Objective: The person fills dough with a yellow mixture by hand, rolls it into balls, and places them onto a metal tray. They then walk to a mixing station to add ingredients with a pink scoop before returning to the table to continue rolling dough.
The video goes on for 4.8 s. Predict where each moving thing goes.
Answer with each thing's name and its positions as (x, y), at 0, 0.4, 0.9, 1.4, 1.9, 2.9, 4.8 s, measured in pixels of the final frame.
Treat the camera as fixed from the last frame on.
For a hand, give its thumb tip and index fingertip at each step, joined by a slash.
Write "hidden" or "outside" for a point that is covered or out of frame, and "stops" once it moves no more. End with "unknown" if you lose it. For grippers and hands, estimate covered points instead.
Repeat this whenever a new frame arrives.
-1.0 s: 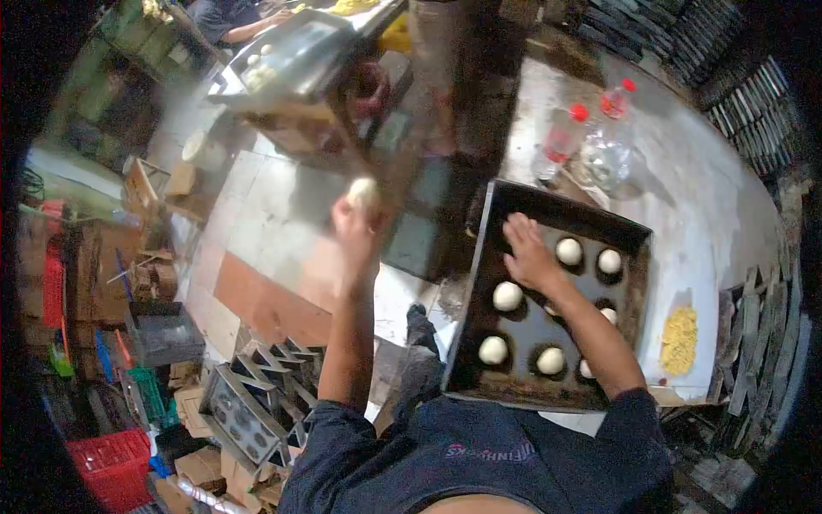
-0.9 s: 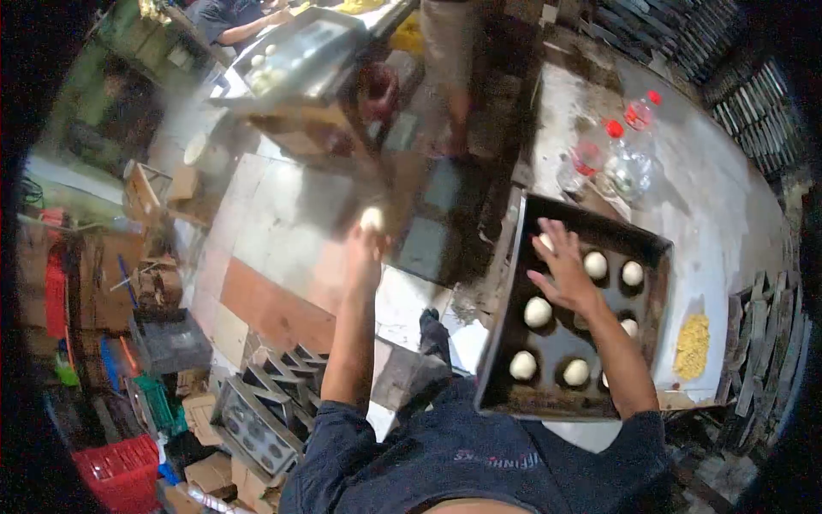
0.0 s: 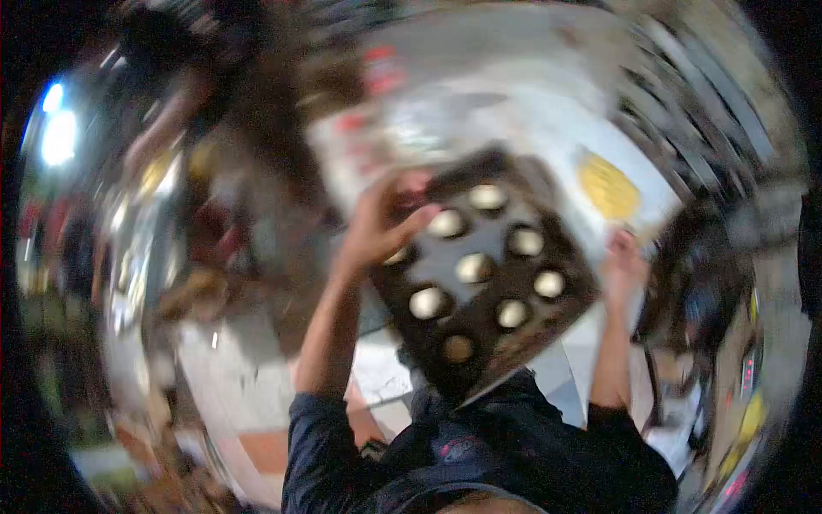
lump of yellow filling mixture: (609, 188) (609, 188) (617, 187) (601, 161) (602, 161) (666, 224) hidden
left hand: (432, 210)/(423, 183) (625, 160)/(609, 133) (620, 165)/(608, 152) (603, 138)/(585, 127) (596, 138)/(586, 130) (708, 337)/(716, 319) (703, 475)/(704, 474)
right hand: (615, 246)/(615, 232) (670, 201)/(665, 196) (629, 178)/(635, 170) (599, 146)/(605, 130) (601, 142)/(595, 133) (714, 324)/(693, 303) outside

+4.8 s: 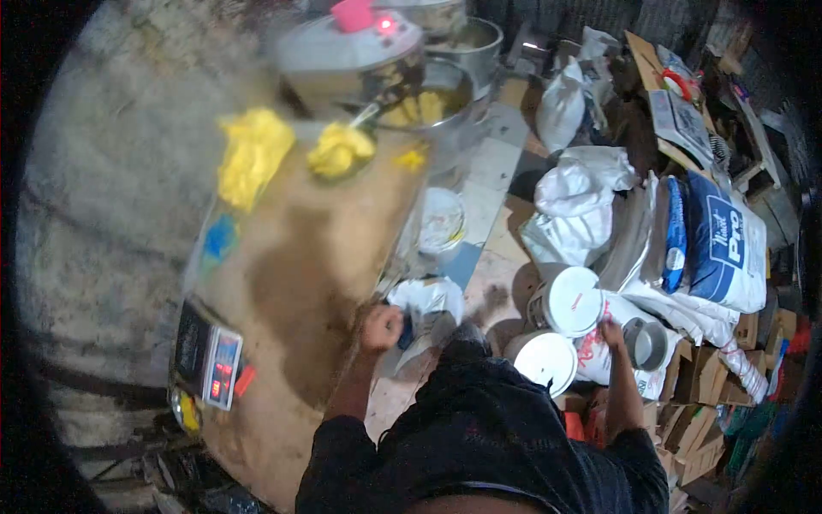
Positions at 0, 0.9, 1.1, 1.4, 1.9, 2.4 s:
pink plastic scoop: (353, 14) (353, 14) (353, 14) (353, 14) (358, 6) (439, 4)
left hand: (397, 313)/(394, 304) (450, 238)/(445, 244) (471, 206)/(467, 214) (486, 168)/(484, 174) (497, 165)/(497, 171) (514, 138)/(512, 141)
right hand: (601, 316)/(599, 320) (570, 160)/(572, 167) (531, 78)/(532, 83) outside outside/(377, 1) outside

